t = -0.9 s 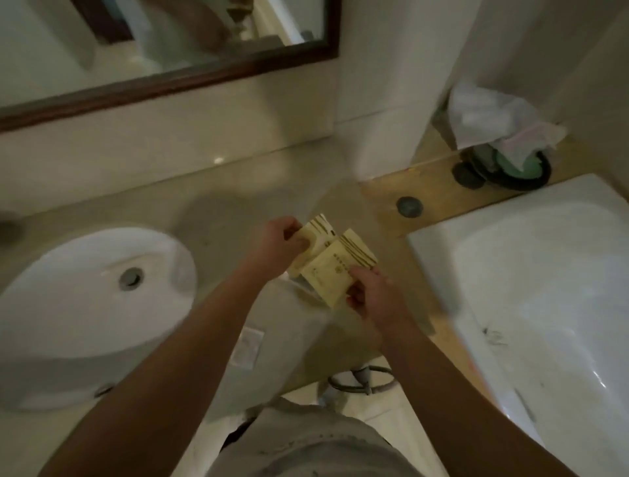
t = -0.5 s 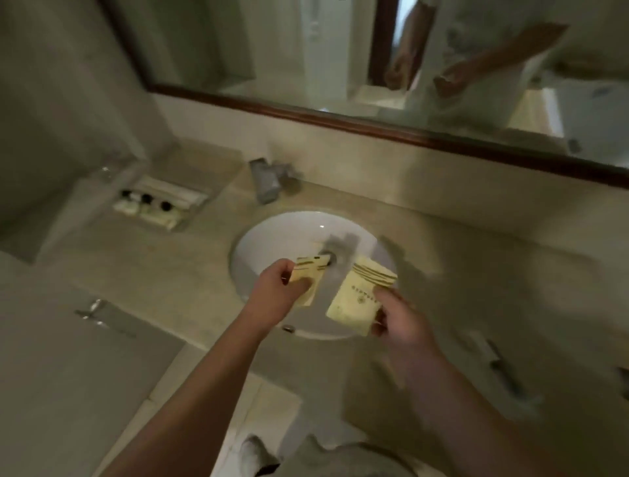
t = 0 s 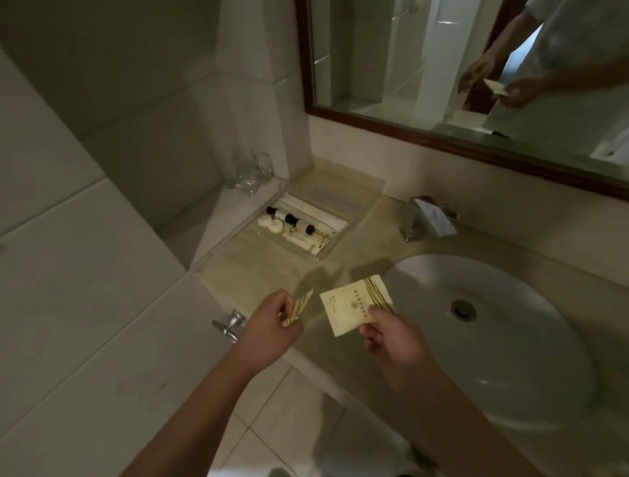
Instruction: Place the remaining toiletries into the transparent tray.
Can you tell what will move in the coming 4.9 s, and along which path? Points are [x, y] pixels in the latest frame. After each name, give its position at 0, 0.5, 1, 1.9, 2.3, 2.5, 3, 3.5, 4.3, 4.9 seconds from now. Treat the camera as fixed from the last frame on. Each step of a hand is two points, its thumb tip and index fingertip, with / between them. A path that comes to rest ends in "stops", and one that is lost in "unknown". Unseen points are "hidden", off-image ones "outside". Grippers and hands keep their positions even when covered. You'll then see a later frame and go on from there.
yellow striped sachet: [297, 307] [281, 249] [298, 201] [293, 205] stops
yellow striped sachet: [355, 304] [330, 247] [334, 231] [322, 217] [328, 220] stops
clear packet with cream-colored toiletries: outside outside outside outside outside outside outside outside outside [613, 452]
left hand: [296, 325]/[286, 320] [284, 262]/[274, 245] [297, 215]/[293, 196] [281, 217]/[286, 211] [288, 211]/[295, 208] [289, 211]/[297, 206] [293, 204]/[301, 200] [507, 400]/[526, 403] outside [600, 461]/[592, 451]
right hand: [366, 310]/[360, 309] [333, 251]/[331, 250] [330, 231]/[328, 230] [308, 221]/[326, 206] [301, 219]/[312, 208] [301, 219]/[311, 208] [333, 242]/[349, 227] [533, 463]/[581, 456] outside outside

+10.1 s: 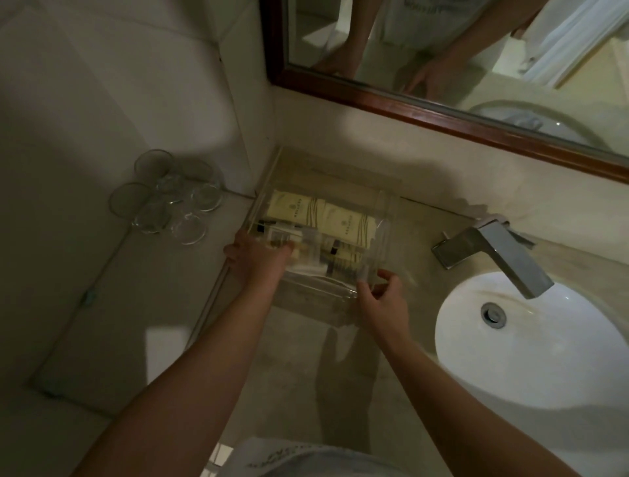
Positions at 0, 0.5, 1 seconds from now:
yellow striped sachet: [293, 208] [298, 202] [304, 182]
yellow striped sachet: [349, 225] [352, 217] [357, 197]
clear packet with cream-colored toiletries: [293, 246] [295, 241] [301, 216]
clear packet with white and gray toiletry: [339, 268] [343, 257] [352, 236]
transparent toiletry tray: [313, 242] [317, 234] [323, 212]
left hand: [294, 243]/[243, 235] [291, 263]/[243, 224] [298, 239]/[254, 216]
right hand: [360, 279]/[376, 270] [348, 282]/[388, 252] [358, 255]/[379, 248]

